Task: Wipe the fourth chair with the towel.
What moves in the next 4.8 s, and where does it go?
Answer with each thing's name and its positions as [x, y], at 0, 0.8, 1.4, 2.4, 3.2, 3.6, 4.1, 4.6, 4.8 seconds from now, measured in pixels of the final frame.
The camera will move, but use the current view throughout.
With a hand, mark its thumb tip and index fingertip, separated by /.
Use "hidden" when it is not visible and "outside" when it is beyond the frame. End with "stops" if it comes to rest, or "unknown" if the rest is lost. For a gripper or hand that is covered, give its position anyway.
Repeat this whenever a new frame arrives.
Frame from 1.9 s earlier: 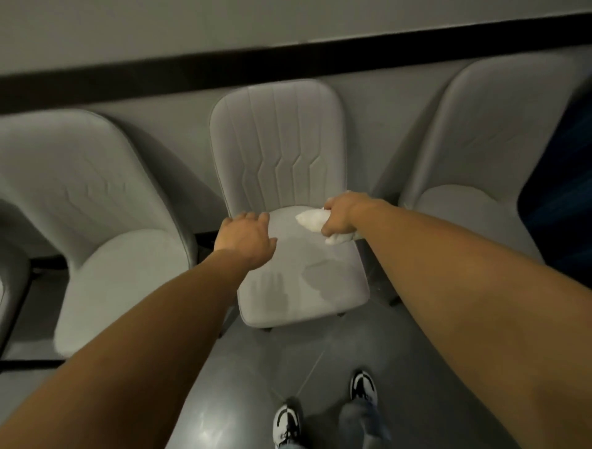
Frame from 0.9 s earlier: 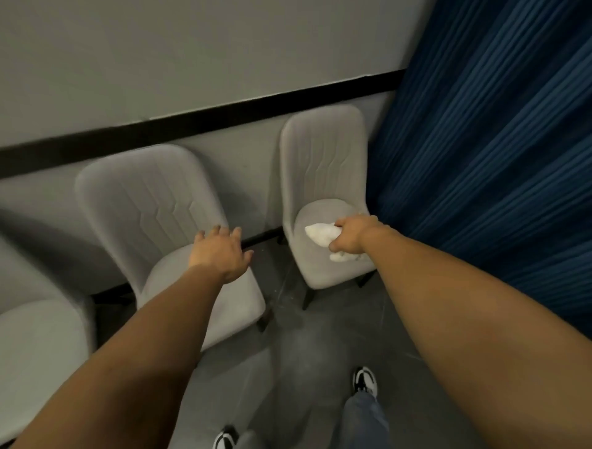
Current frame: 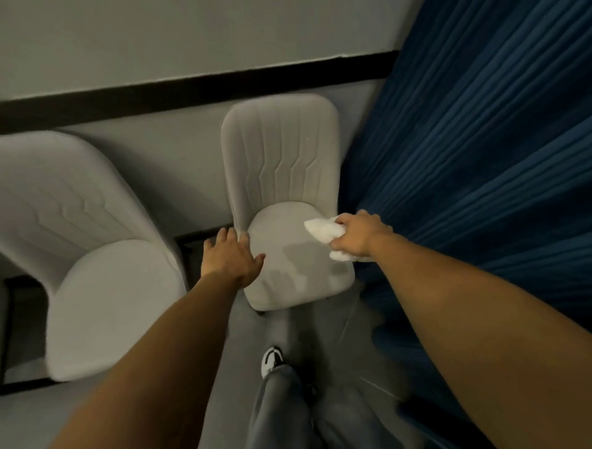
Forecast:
white towel: [333, 235] [300, 222] [297, 231] [284, 226] [290, 215] [305, 240] [317, 251] [298, 224] [287, 251]
left hand: [264, 251]/[244, 228] [274, 262]/[249, 247] [266, 261]/[245, 249] [244, 226]/[233, 233] [243, 226]/[233, 234] [243, 225]/[229, 233] [242, 233]/[230, 237] [248, 254]/[235, 251] [247, 254]/[234, 251]
right hand: [330, 246]/[333, 221] [298, 235]/[294, 217] [279, 241]/[276, 222] [269, 238]/[268, 222] [275, 222]/[277, 206] [295, 252]/[293, 234] [307, 261]/[304, 242] [283, 233]/[284, 216] [276, 267]/[271, 248]

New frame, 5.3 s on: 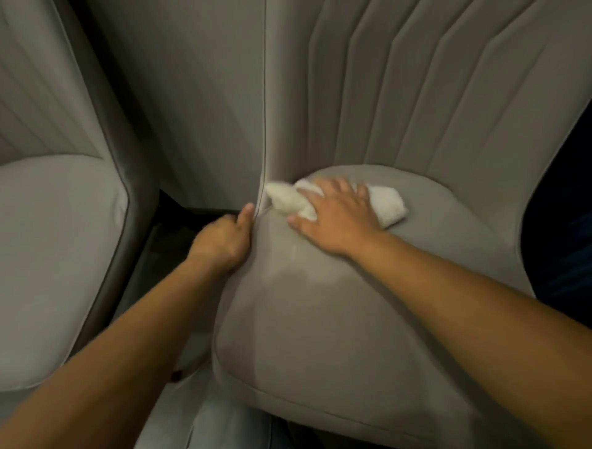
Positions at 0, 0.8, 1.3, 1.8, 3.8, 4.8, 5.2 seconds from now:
white towel: [333, 202] [312, 208] [261, 284] [265, 252] hidden [387, 225] [422, 13]
left hand: [248, 208]/[237, 213] [310, 41]/[270, 42] [307, 42]/[269, 38] [292, 44]/[282, 60] unknown
right hand: [289, 218]/[298, 191] [241, 218]/[259, 216] [209, 329]/[219, 284] [192, 284]/[220, 253] unknown

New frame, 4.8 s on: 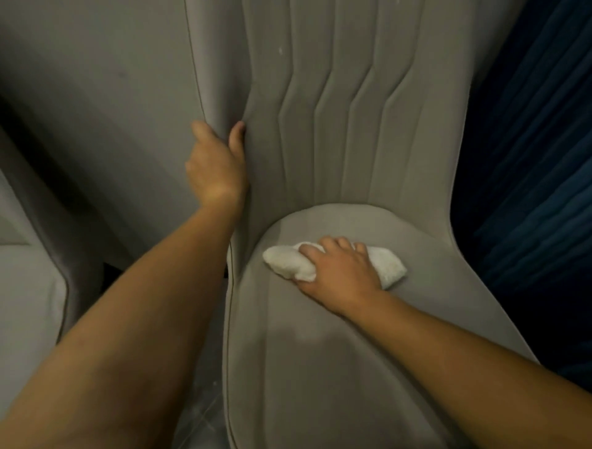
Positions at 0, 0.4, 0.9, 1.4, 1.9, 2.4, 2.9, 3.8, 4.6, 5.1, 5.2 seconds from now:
white towel: [331, 263] [316, 94] [213, 52] outside outside outside [264, 57] [292, 101] [387, 121] [273, 183] [271, 190]
left hand: [236, 122]/[210, 138] [238, 123]/[211, 144] [236, 140]/[215, 148] [239, 144]/[209, 147] [243, 151]/[210, 122] [251, 164]/[201, 127] [258, 172]/[208, 133] [259, 170]/[202, 127] [250, 163]/[202, 128] [236, 161]/[204, 125] [236, 162]/[204, 125]
right hand: [297, 276]/[301, 250] [304, 89]/[327, 95] [172, 108]/[162, 42] [201, 3]/outside [171, 61]/[156, 25] outside [226, 70]/[247, 26] [258, 107]/[282, 78] [349, 139]/[359, 100] [253, 197]/[269, 164] [252, 206]/[267, 168]

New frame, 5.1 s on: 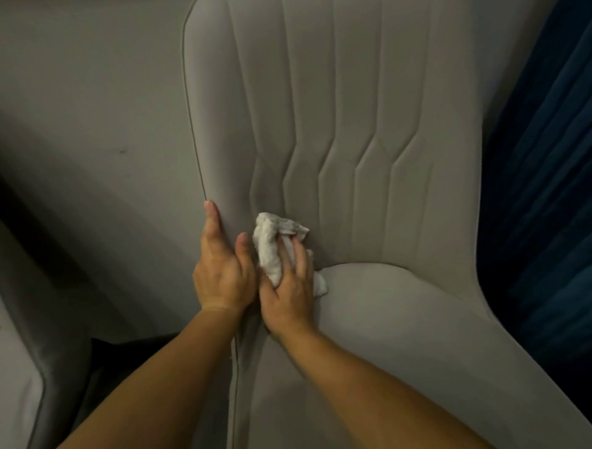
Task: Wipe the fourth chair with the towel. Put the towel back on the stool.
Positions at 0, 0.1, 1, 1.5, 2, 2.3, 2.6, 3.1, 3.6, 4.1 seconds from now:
white towel: [282, 252] [280, 260] [268, 252] [228, 226] [225, 193] [236, 261] [248, 303] [305, 322] [425, 384] hidden
left hand: [242, 234]/[207, 200] [242, 235]/[207, 201] [288, 367]/[249, 333] [286, 366]/[250, 333] [281, 372]/[227, 341] [280, 370]/[224, 346] [279, 368]/[225, 344] [287, 365]/[224, 346] [236, 425]/[203, 335] unknown
right hand: [260, 268]/[276, 232] [259, 279]/[275, 237] [262, 266]/[274, 234] [200, 281]/[196, 212] [207, 235]/[197, 198] [224, 306]/[201, 262] [254, 342]/[227, 299] [306, 378]/[298, 304] [439, 437]/[415, 360] unknown

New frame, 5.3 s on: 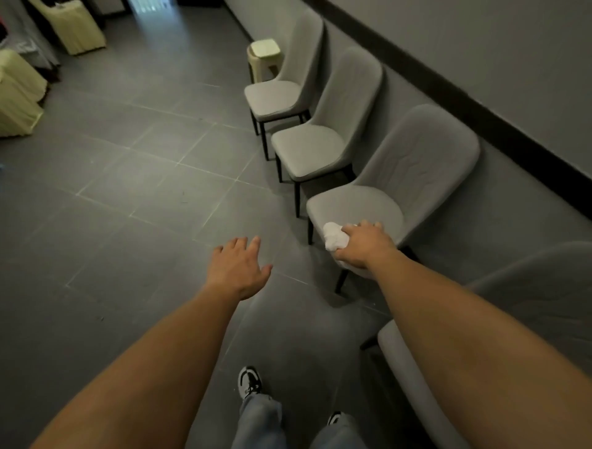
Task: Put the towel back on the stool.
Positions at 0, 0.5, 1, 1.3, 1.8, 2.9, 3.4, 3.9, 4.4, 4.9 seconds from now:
white towel: [338, 238] [242, 214] [219, 162] [232, 133] [206, 106] [219, 52] [212, 44] [201, 31] [213, 19] [220, 8]
left hand: [270, 261]/[256, 232] [183, 244]/[171, 226] [163, 189]/[154, 178] [178, 149]/[168, 141] [175, 109]/[166, 103] [194, 40]/[188, 39] [177, 37]/[172, 37] [170, 31]/[167, 32] [181, 7]/[177, 7] outside
right hand: [335, 253]/[344, 234] [240, 228]/[251, 211] [215, 173]/[226, 159] [229, 140]/[238, 131] [205, 111]/[212, 107] [216, 53]/[224, 53] [209, 45]/[217, 45] [197, 31]/[206, 31] [209, 17]/[218, 19] [217, 4]/[225, 8]

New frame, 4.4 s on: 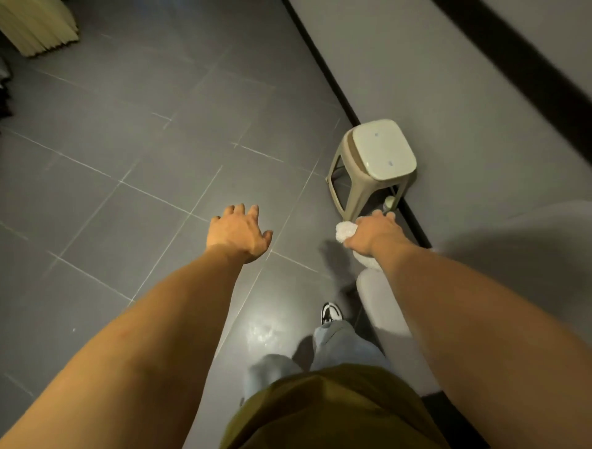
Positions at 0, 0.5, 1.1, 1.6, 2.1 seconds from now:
white towel: [352, 237] [349, 154] [373, 117] [401, 102] [420, 86]
left hand: [270, 228]/[252, 206] [300, 123]/[290, 105] [333, 66]/[334, 53] [395, 47]/[402, 35] [386, 60]/[397, 56]
right hand: [343, 242]/[359, 226] [343, 150]/[357, 145] [366, 109]/[383, 120] [399, 94]/[408, 108] [408, 85]/[424, 94]

